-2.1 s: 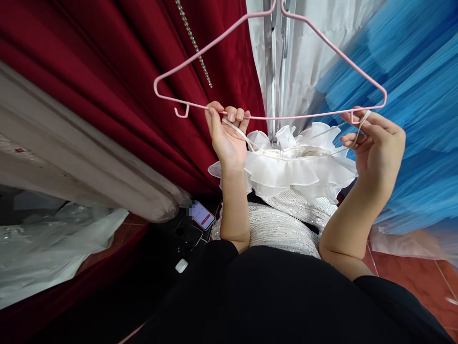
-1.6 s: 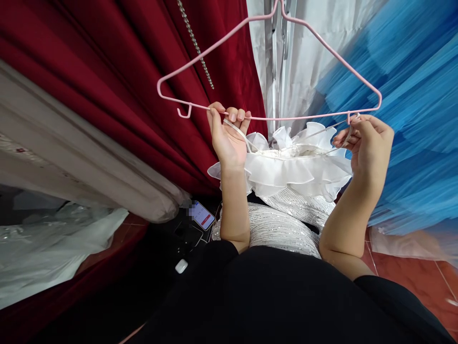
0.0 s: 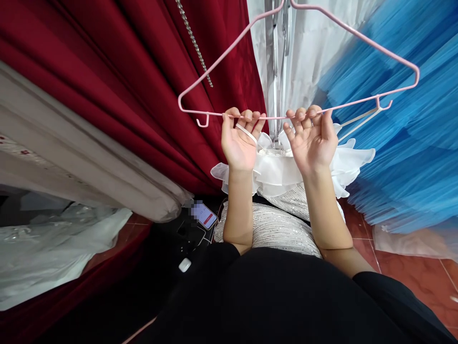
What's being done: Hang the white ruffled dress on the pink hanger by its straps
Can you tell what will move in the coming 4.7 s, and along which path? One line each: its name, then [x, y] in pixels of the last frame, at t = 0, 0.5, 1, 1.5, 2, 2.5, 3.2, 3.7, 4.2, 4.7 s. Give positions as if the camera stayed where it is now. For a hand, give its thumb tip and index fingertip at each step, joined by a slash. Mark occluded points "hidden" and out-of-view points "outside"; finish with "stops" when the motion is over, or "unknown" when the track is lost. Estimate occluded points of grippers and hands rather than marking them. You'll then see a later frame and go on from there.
pink hanger: [288, 118] [290, 117] [289, 117] [292, 116] [296, 113] [292, 110] [285, 113] [285, 114] [280, 120] [281, 121]
left hand: [224, 111]/[242, 115] [232, 132]/[238, 127] [202, 126]/[196, 118] [207, 122]/[207, 121] [212, 117]/[222, 119] [201, 112]/[221, 115] [203, 112]/[220, 118] [201, 110]/[220, 119] [186, 109]/[215, 121] [182, 109]/[214, 121]
right hand: [337, 105]/[307, 117] [350, 104]/[316, 115] [349, 99]/[321, 113] [351, 99]/[317, 115] [346, 101]/[315, 112] [332, 106]/[318, 104] [351, 118]/[347, 121] [354, 117]/[355, 118] [388, 110]/[381, 104] [385, 110]/[372, 111]

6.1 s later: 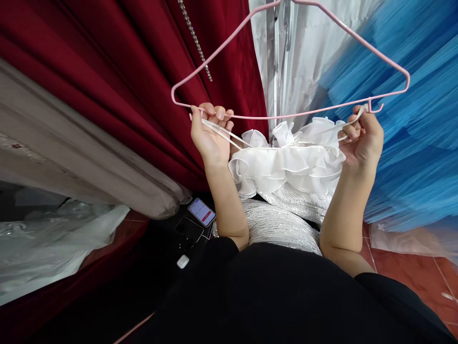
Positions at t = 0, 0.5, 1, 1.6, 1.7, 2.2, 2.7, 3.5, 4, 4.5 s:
pink hanger: [283, 117] [284, 112] [295, 110] [305, 113] [308, 112] [317, 111] [309, 112] [285, 113] stops
left hand: [183, 101]/[211, 115] [197, 101]/[216, 114] [203, 105]/[222, 116] [226, 123]/[230, 133] [229, 127]/[230, 139] [209, 119]/[213, 119] [213, 125]/[216, 120] [217, 105]/[233, 111] [218, 106]/[230, 113] [221, 107]/[233, 113]
right hand: [361, 107]/[356, 109] [354, 108]/[348, 122] [339, 100]/[321, 103] [344, 97]/[325, 109] [347, 98]/[328, 106] [358, 95]/[337, 103] [358, 92]/[333, 105] [360, 112]/[361, 94] [379, 111]/[378, 98] [374, 116]/[395, 103]

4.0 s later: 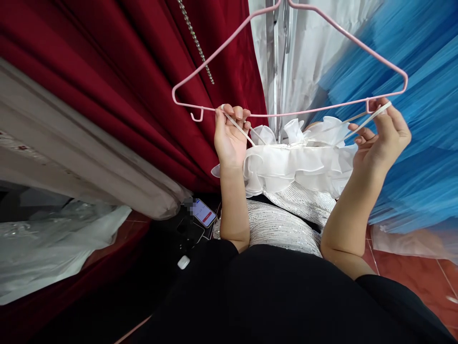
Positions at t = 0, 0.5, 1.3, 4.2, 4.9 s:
pink hanger: [283, 115] [285, 114] [269, 112] [275, 117] [278, 119]
white ruffled dress: [289, 182] [290, 181] [280, 183] [285, 181] [287, 180]
left hand: [218, 108]/[231, 114] [221, 108]/[234, 114] [210, 126]/[210, 109] [221, 107]/[235, 116] [220, 107]/[233, 117]
right hand: [379, 112]/[378, 98] [375, 117]/[395, 103] [289, 113]/[307, 130] [335, 102]/[334, 113] [389, 109]/[382, 121]

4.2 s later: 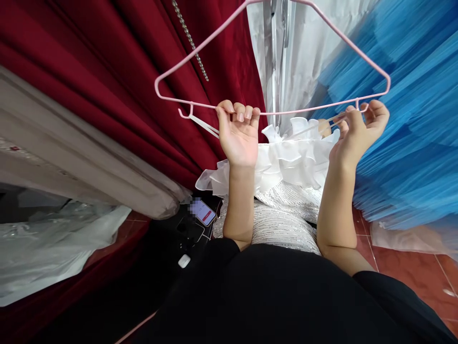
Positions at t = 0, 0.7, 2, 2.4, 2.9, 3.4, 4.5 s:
pink hanger: [273, 114] [277, 115] [281, 110] [289, 109] stops
white ruffled dress: [285, 180] [287, 178] [283, 178] [283, 179] [279, 180] [276, 182] [274, 176]
left hand: [218, 104]/[232, 113] [217, 104]/[231, 115] [223, 103]/[237, 113] [226, 103]/[242, 110] [210, 121]/[208, 120] [192, 120]/[201, 129] [196, 121]/[176, 106]
right hand: [336, 98]/[334, 109] [391, 104]/[384, 116] [344, 98]/[332, 96] [355, 93]/[331, 101] [348, 95]/[334, 102] [350, 94]/[338, 103] [353, 91]/[335, 102]

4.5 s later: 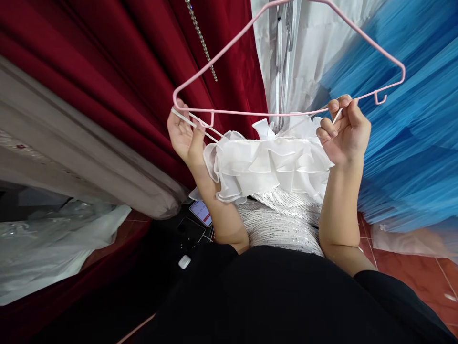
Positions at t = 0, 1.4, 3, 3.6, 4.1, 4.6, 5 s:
pink hanger: [293, 115] [274, 116] [278, 115] [279, 117] [278, 117] [285, 113] [284, 113]
white ruffled dress: [276, 178] [288, 180] [288, 181] [278, 178] [278, 181] [283, 180] [282, 178]
left hand: [200, 123]/[181, 108] [219, 100]/[236, 109] [223, 102]/[243, 108] [191, 120]/[180, 110] [186, 109]/[188, 113] [238, 113]/[245, 115] [245, 108]/[262, 109]
right hand: [355, 95]/[337, 106] [377, 116]/[377, 96] [294, 128]/[293, 115] [296, 117]/[302, 120] [296, 118]/[302, 119] [296, 118]/[300, 117] [297, 115]/[297, 113]

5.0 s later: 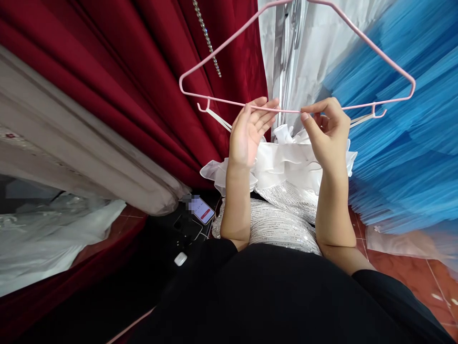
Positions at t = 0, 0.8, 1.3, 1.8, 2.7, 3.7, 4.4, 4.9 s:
pink hanger: [289, 112] [283, 113] [282, 113] [283, 115] [280, 117] [296, 116] [301, 115] [303, 116]
left hand: [250, 105]/[267, 106] [248, 101]/[259, 112] [248, 101]/[259, 113] [246, 102]/[256, 114] [247, 102]/[252, 117] [253, 107]/[263, 113] [215, 119]/[209, 108] [206, 114]/[214, 108]
right hand: [303, 114]/[302, 112] [339, 119]/[345, 117] [355, 117]/[368, 118] [350, 117]/[351, 118] [374, 114]/[399, 100] [369, 101]/[339, 114] [373, 95]/[348, 112] [372, 95]/[355, 111]

